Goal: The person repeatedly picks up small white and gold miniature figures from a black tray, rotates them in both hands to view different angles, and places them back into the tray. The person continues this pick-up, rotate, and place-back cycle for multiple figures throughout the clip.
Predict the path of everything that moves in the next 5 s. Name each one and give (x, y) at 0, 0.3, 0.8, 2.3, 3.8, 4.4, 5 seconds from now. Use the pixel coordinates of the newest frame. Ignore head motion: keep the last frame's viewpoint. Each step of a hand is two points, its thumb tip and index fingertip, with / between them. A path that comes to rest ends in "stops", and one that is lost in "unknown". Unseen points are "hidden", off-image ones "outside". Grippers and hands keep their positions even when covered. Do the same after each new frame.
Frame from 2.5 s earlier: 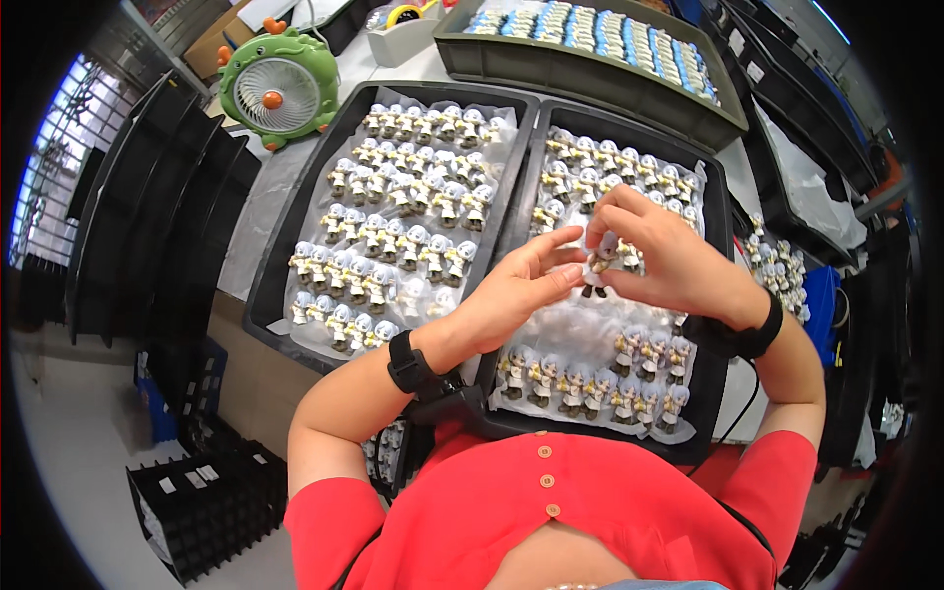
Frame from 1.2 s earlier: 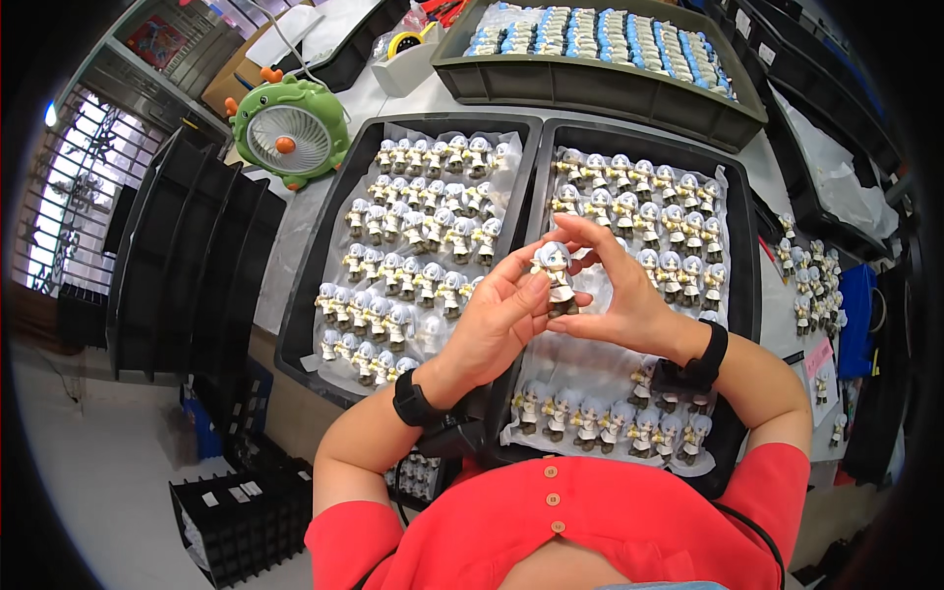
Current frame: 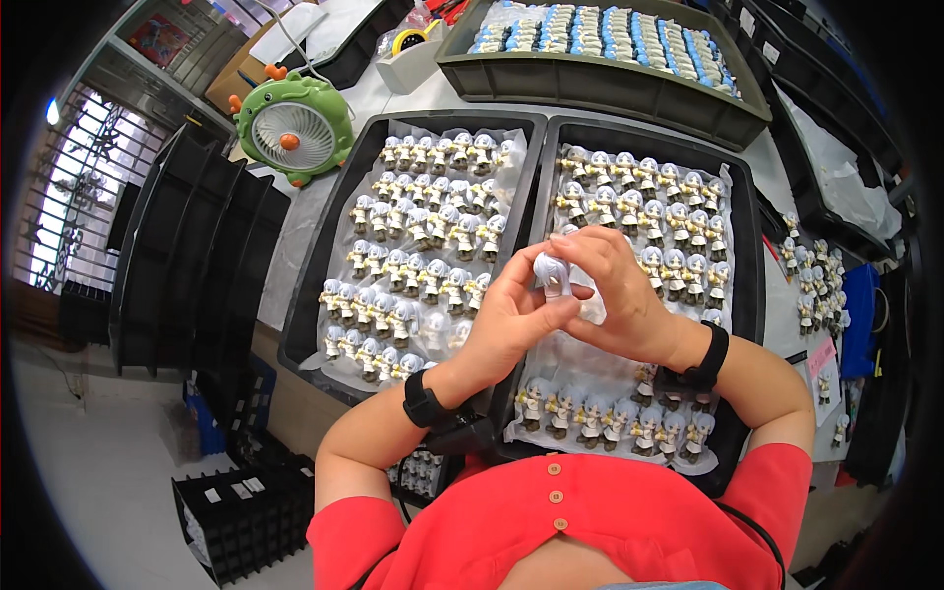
white and gold miniature figure: (553, 280) (553, 286) (553, 287) (549, 275) (427, 315) (433, 315) (421, 328)
left hand: (561, 285)/(566, 243) (562, 301)/(567, 238) (544, 287)/(578, 240) (550, 302)/(562, 236) (439, 323)/(432, 291) (439, 330)/(433, 298) (577, 394)/(590, 345)
right hand: (565, 311)/(557, 239) (562, 321)/(557, 241) (556, 331)/(555, 234) (567, 297)/(574, 265) (571, 332)/(548, 305) (586, 322)/(566, 294) (714, 321)/(717, 288)

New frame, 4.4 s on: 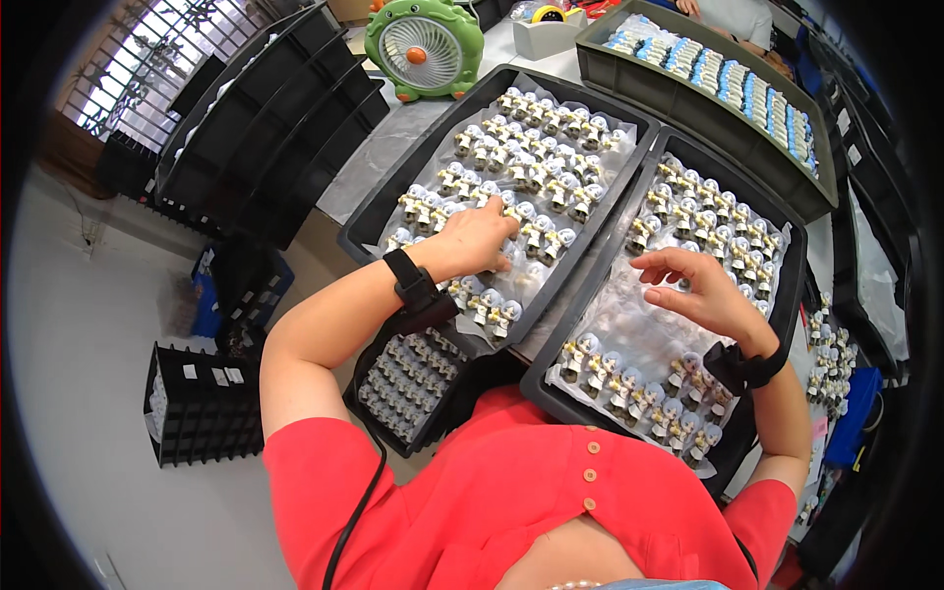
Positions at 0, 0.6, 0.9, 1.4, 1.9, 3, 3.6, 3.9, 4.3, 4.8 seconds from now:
white and gold miniature figure: (736, 356) (736, 356) (738, 356) (672, 267) (648, 248) (642, 239) (645, 241) (633, 249) (635, 259) (633, 267)
left hand: (504, 267)/(508, 237) (638, 346)/(659, 308) (663, 348)/(675, 329) (659, 237)/(680, 231) (648, 239)/(654, 216) (637, 230)/(639, 201) (647, 245)/(648, 209) (649, 247)/(656, 222) (629, 213)/(665, 226) (629, 221)/(662, 240)
right hand: (651, 295)/(640, 267) (742, 350)/(751, 325) (735, 360)/(749, 340) (667, 287)/(686, 232) (645, 284)/(667, 208) (651, 276)/(666, 206) (645, 275)/(672, 210) (634, 283)/(665, 212) (633, 290)/(668, 213) (617, 310)/(672, 205)

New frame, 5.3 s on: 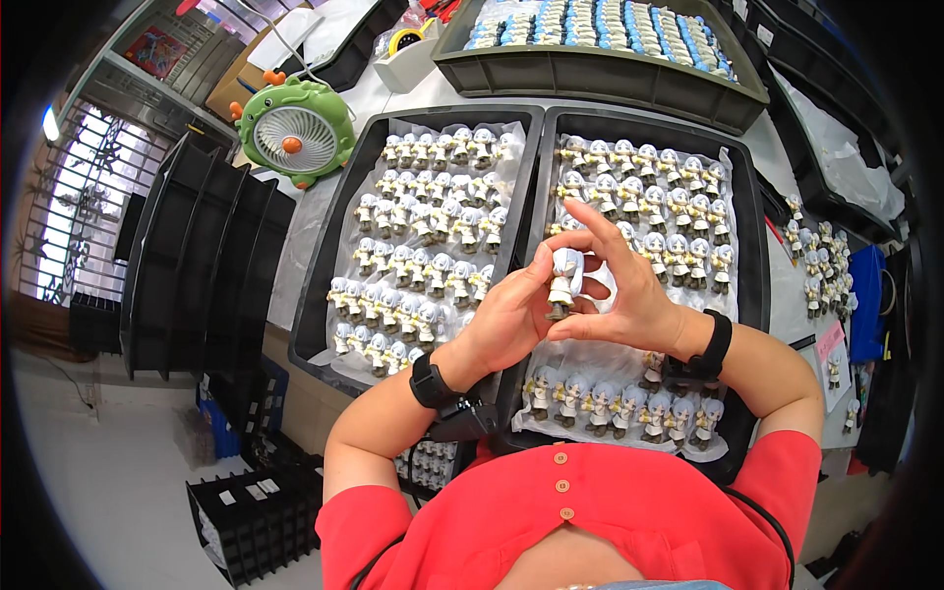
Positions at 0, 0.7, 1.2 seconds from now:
white and gold miniature figure: (563, 283) (569, 285) (487, 230)
left hand: (542, 242)/(588, 240) (550, 248)/(592, 253) (478, 216)/(492, 187)
right hand: (556, 338)/(568, 201) (558, 331)/(556, 212) (597, 234)/(593, 178)

